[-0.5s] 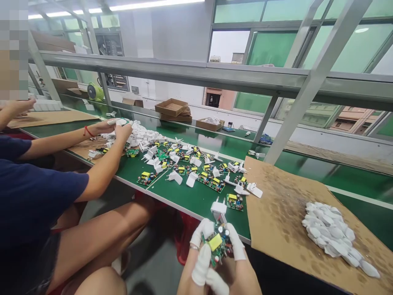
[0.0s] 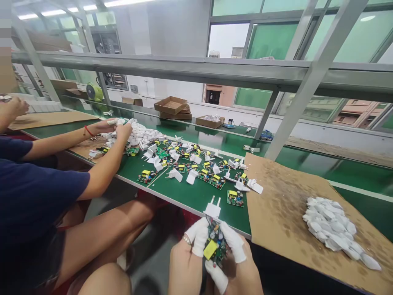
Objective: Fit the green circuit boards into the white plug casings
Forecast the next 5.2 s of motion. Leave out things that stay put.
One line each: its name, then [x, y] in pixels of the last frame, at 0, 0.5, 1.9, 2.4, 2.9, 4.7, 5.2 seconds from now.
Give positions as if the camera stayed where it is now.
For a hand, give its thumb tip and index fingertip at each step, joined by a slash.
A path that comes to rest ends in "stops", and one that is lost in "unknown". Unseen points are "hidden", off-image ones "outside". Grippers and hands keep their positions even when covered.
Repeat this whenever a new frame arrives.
green circuit board with white plug: [214, 244] [217, 248] hidden [238, 127] [241, 137] stops
left hand: [202, 229]/[203, 223] [199, 248]/[201, 234] unknown

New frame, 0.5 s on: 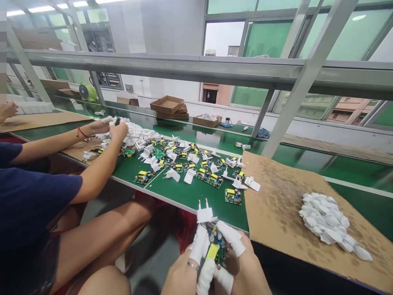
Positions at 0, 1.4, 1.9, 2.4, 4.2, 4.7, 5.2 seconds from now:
green circuit board with white plug: [215, 246] hidden [233, 125] [236, 135] stops
green circuit board with white plug: [215, 180] [215, 180] [215, 180] [215, 180] hidden hidden [229, 240]
soft white pad: hidden hidden hidden hidden hidden [325, 190] [299, 193]

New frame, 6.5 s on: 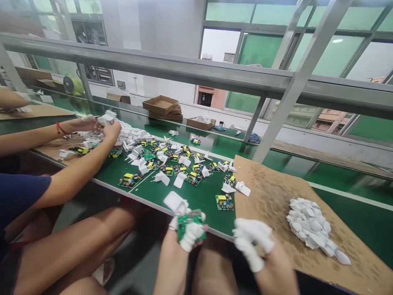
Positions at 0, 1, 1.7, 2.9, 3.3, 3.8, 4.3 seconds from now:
green circuit board with white plug: [191, 227] [185, 238] [183, 244] [186, 248] [193, 232] [190, 245] [197, 250]
soft white pad: [194, 230] [185, 237] [184, 244] [187, 247] hidden hidden hidden
left hand: [199, 223]/[187, 208] [192, 231]/[185, 215] [180, 233]/[180, 221] [187, 253]/[189, 230] [174, 238]/[175, 220] [201, 249]/[183, 225] [211, 261]/[197, 238]
right hand: [241, 241]/[236, 226] [201, 248]/[198, 222] [182, 237]/[180, 225] [192, 238]/[184, 222] [189, 242]/[187, 225] [260, 204]/[260, 198] [264, 214]/[261, 212]

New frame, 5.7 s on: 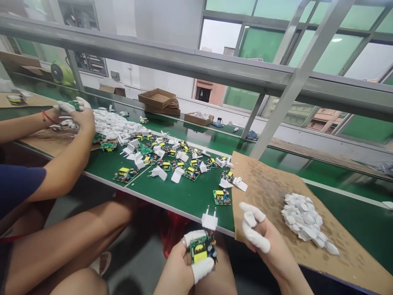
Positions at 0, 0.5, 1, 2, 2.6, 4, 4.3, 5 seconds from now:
green circuit board with white plug: [203, 250] [193, 250] [187, 259] hidden [217, 265] [193, 222] [214, 159] [211, 126]
soft white pad: [249, 219] [218, 232] hidden hidden hidden hidden hidden hidden
left hand: [219, 262]/[206, 238] [212, 256]/[203, 232] [208, 255]/[200, 221] [208, 260]/[207, 244] [192, 227]/[208, 233] unknown
right hand: [247, 227]/[242, 205] [232, 234]/[228, 218] [202, 244]/[197, 234] [218, 231]/[206, 238] [212, 267]/[213, 236] [201, 246]/[207, 213] [216, 171]/[222, 159] [238, 193]/[237, 192]

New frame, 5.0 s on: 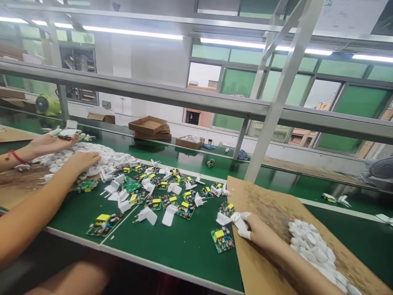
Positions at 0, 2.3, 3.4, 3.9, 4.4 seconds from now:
green circuit board with white plug: [227, 211] hidden outside outside outside
soft white pad: hidden [281, 280] outside outside outside
right hand: [242, 231]/[242, 228] [289, 279]/[279, 263] outside outside outside

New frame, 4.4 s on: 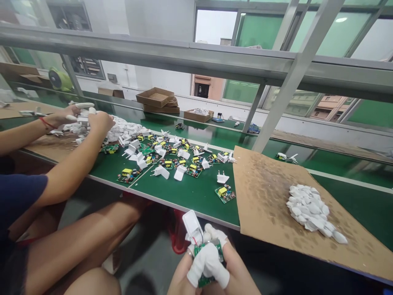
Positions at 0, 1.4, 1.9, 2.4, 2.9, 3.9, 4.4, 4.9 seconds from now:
green circuit board with white plug: [208, 261] hidden hidden [222, 253] [210, 256] [215, 252] [213, 253] [213, 241]
soft white pad: hidden hidden hidden [214, 213] [212, 242] hidden hidden hidden
right hand: [207, 262]/[211, 225] [323, 222]/[313, 216] [322, 206]/[323, 201] [216, 254]/[211, 239] [212, 265]/[213, 246] [215, 262]/[225, 236] [218, 259]/[222, 234] [214, 255]/[222, 221]

